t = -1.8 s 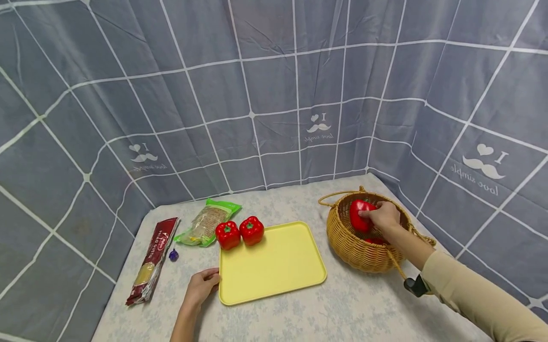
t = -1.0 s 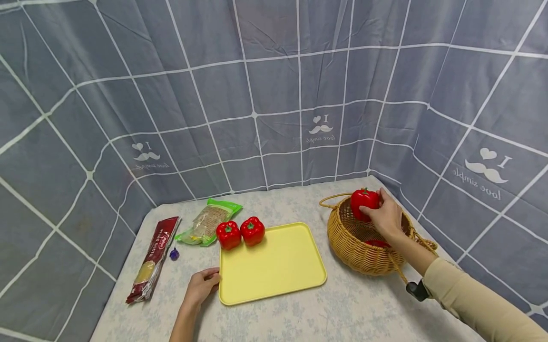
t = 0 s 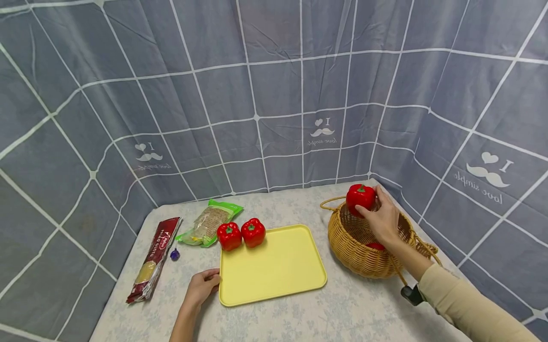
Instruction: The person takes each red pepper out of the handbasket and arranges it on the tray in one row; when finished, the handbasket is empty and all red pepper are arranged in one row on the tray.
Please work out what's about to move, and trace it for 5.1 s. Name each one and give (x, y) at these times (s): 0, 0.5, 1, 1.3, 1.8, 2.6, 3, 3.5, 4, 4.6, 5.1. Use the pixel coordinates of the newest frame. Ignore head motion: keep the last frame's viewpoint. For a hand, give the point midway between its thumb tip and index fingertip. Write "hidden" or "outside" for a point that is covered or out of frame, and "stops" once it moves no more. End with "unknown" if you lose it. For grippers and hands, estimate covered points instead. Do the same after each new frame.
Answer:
red bell pepper: (360, 199) (353, 195) (336, 196) (319, 198) (302, 204) (286, 220) (281, 223) (278, 226) stops
right hand: (366, 195) (358, 192) (339, 193) (323, 195) (305, 201) (288, 216) (284, 220) (281, 223) stops

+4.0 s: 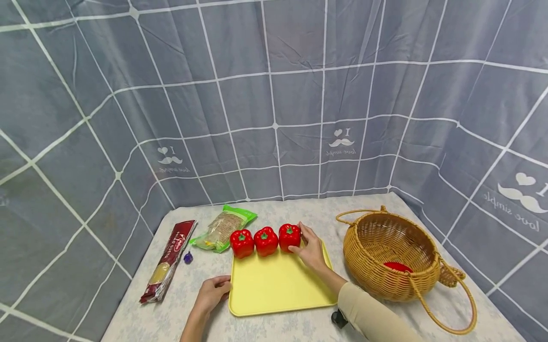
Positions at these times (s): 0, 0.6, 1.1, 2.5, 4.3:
right hand: (291, 235) (290, 236) (291, 234) (332, 217) (378, 235)

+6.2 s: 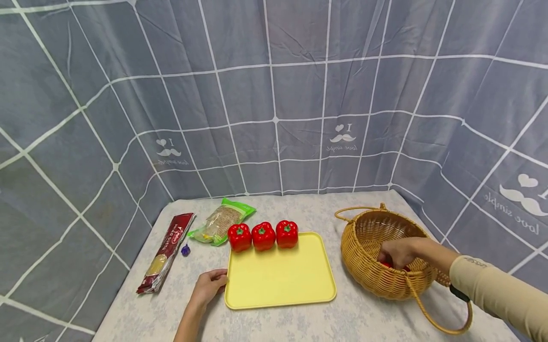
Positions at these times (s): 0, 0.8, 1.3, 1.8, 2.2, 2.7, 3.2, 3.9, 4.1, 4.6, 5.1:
red bell pepper: (389, 264) (392, 262) (395, 259) (392, 250) (390, 239) (388, 228) (388, 218) (382, 209) (378, 206) (373, 206) (356, 209)
right hand: (391, 277) (386, 268) (387, 262) (384, 247) (385, 235) (385, 224) (386, 212) (382, 203) (378, 202) (372, 202) (355, 206)

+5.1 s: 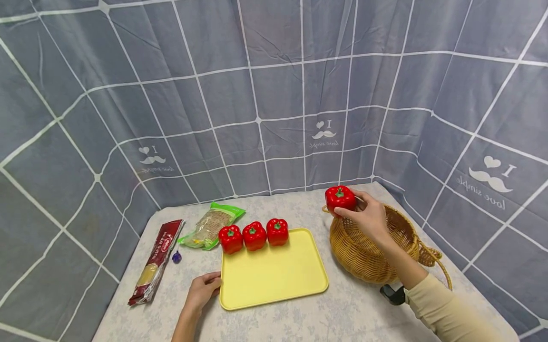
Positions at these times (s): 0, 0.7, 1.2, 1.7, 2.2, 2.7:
red bell pepper: (340, 200) (315, 211) (307, 219) (304, 222) (302, 226) (301, 228)
right hand: (340, 199) (315, 210) (306, 218) (303, 221) (302, 225) (301, 226)

